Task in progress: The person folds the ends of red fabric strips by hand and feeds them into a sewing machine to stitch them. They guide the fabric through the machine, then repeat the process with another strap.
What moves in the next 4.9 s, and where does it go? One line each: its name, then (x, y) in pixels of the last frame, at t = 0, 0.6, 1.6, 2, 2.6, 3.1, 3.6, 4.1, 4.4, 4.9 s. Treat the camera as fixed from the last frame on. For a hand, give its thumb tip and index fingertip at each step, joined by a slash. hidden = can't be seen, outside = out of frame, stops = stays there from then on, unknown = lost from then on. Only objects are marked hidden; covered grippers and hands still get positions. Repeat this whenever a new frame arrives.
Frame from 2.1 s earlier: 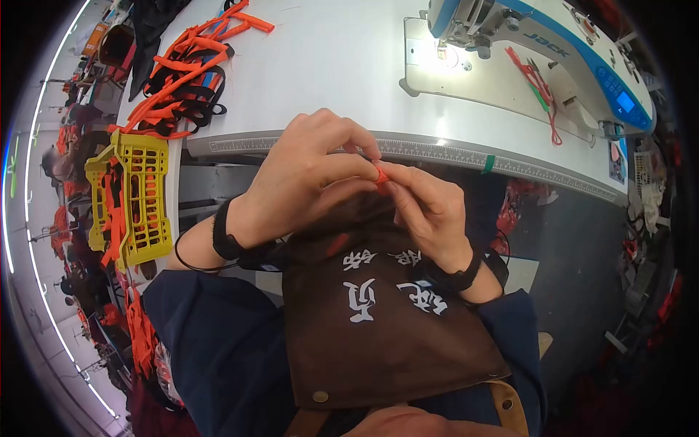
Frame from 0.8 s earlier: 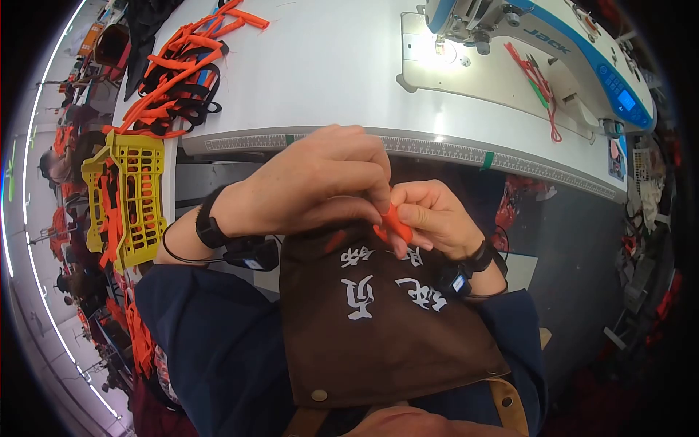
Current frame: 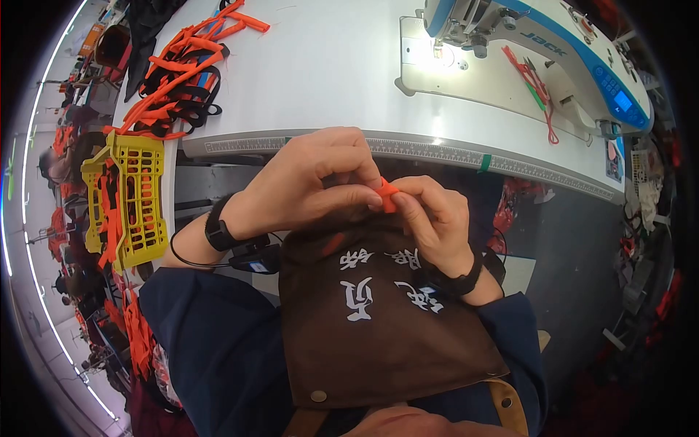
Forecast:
orange-red and black fabric strap: (388, 197) (384, 185) (377, 200) (387, 179) (402, 177) (403, 194) (408, 183) (395, 184) (395, 190) (394, 191)
left hand: (373, 208)/(365, 188) (377, 205)/(370, 180) (361, 207)/(359, 190) (379, 190)/(383, 160) (389, 184)/(391, 172) (389, 177)/(386, 160) (400, 170)/(395, 155) (387, 171)/(389, 159) (379, 179)/(385, 172) (383, 180)/(388, 160)
right hand: (391, 195)/(386, 189) (391, 188)/(390, 175) (384, 200)/(376, 190) (392, 188)/(387, 174) (400, 184)/(401, 171) (400, 178)/(403, 171) (413, 169)/(415, 159) (406, 169)/(401, 156) (401, 179)/(411, 167) (401, 183)/(405, 162)

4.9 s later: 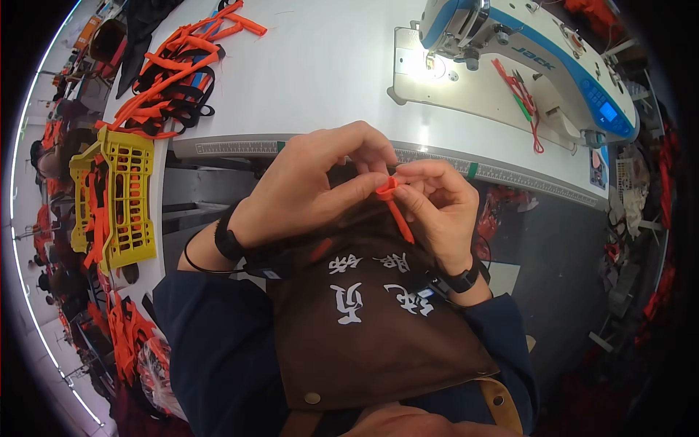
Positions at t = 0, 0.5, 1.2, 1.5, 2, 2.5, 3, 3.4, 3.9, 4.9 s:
orange-red and black fabric strap: (388, 194) (378, 172) (380, 177) (381, 171) (385, 169) (393, 183) (393, 180) (395, 179) (392, 188) (388, 179)
left hand: (379, 184)/(384, 165) (368, 179)/(364, 167) (374, 185)/(367, 174) (373, 180)/(368, 170) (368, 176)/(378, 167) (381, 166)/(385, 151) (393, 162)/(387, 154) (390, 159)/(387, 144) (380, 175)/(381, 162) (376, 184)/(373, 167)
right hand: (395, 188)/(398, 168) (377, 186)/(383, 167) (383, 178)/(382, 174) (387, 180)/(394, 170) (383, 175)/(390, 164) (395, 164)/(401, 156) (399, 164)/(402, 156) (397, 164)/(397, 155) (386, 173)/(391, 165) (393, 172)/(388, 165)

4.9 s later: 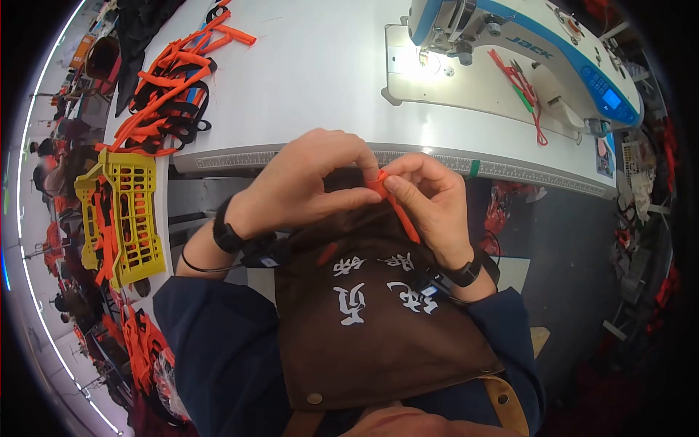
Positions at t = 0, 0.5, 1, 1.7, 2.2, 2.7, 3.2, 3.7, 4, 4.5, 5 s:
orange-red and black fabric strap: (382, 188) (383, 188) (387, 194) (389, 194) (383, 203) (379, 202) (373, 204) (370, 200) (372, 198) (377, 196) (390, 198)
left hand: (370, 195)/(365, 177) (375, 178)/(375, 170) (376, 186)/(376, 177) (383, 185)/(384, 161) (372, 191)/(370, 182) (364, 189)/(366, 186) (364, 194)/(368, 183) (359, 192)/(362, 182) (368, 192)/(367, 181) (364, 198)/(372, 172) (383, 193)/(380, 178)
right hand: (387, 180)/(382, 173) (386, 178)/(388, 167) (392, 183)/(397, 175) (392, 185)/(400, 176) (382, 189)/(390, 183) (379, 199)/(388, 188) (375, 201)/(385, 187) (374, 198)/(384, 185) (376, 194)/(385, 179) (380, 201)/(379, 185) (393, 184)/(397, 180)

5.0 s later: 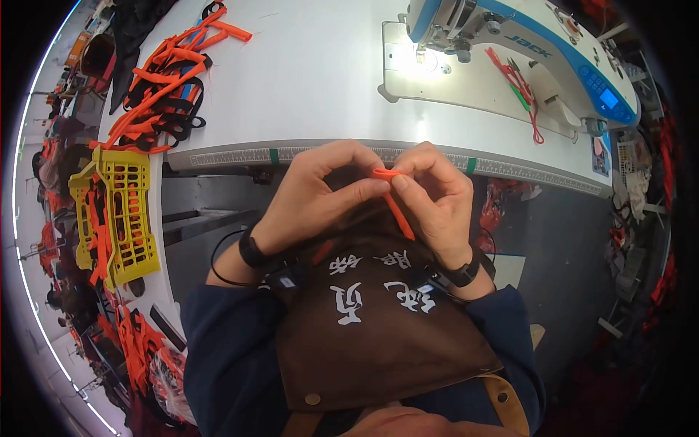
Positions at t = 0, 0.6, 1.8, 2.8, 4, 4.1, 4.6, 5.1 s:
orange-red and black fabric strap: (388, 194) (394, 184) (379, 187) (382, 184) (400, 167) (401, 165) (394, 147) (359, 129)
left hand: (382, 190)/(378, 175) (392, 167)/(393, 162) (362, 191)/(366, 172) (368, 191)/(362, 169) (397, 141)/(401, 141) (399, 134)/(403, 135) (397, 108)/(406, 116) (403, 76)/(398, 76)
right hand: (391, 181)/(395, 176) (403, 164)/(402, 160) (381, 167)/(375, 162) (381, 169)/(376, 162) (420, 147)/(417, 143) (419, 140)/(416, 134) (427, 131)/(424, 112) (417, 88)/(423, 86)

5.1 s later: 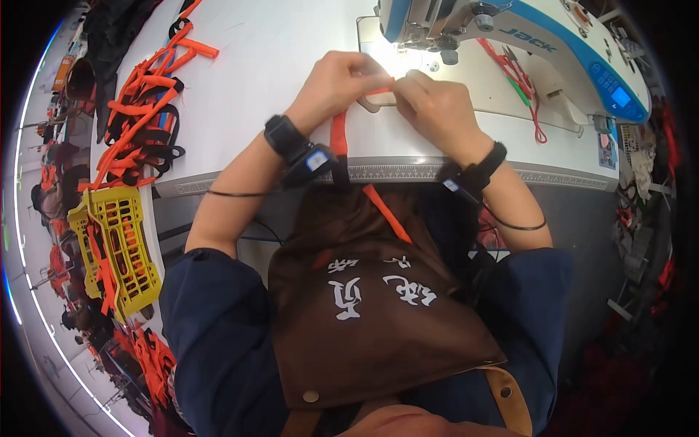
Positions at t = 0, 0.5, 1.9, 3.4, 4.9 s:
orange-red and black fabric strap: (339, 147) (340, 145) (346, 125) stops
left hand: (382, 81)/(378, 80) (389, 72)/(384, 69) (395, 61)/(383, 56) (382, 68)/(393, 61) (383, 71)/(397, 62)
right hand: (399, 95)/(405, 92) (402, 81)/(406, 81) (408, 80)/(408, 76) (413, 84)/(405, 72) (414, 85)/(405, 72)

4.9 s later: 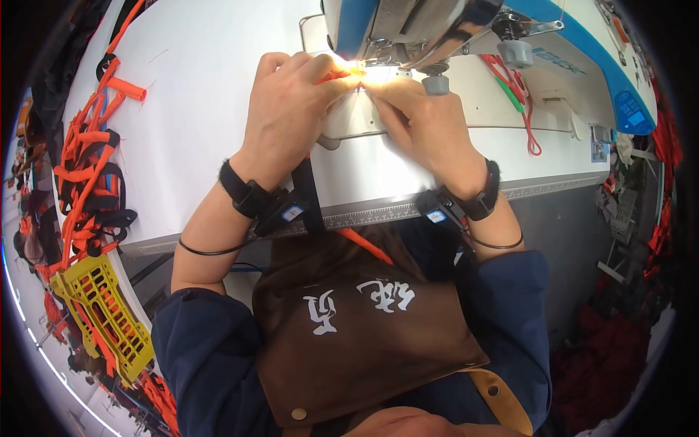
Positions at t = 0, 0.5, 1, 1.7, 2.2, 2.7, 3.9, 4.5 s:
left hand: (340, 93)/(357, 78) (339, 89)/(354, 81) (331, 93)/(354, 81) (334, 93)/(351, 80) (332, 91)/(349, 79) (335, 93)/(353, 79) (333, 77)/(350, 68) (333, 82)/(346, 70)
right hand: (381, 105)/(368, 88) (381, 105)/(366, 88) (379, 104)/(373, 97) (379, 103)/(372, 94) (378, 101)/(371, 92) (382, 98)/(379, 92) (384, 99)/(386, 96) (384, 100)/(378, 92)

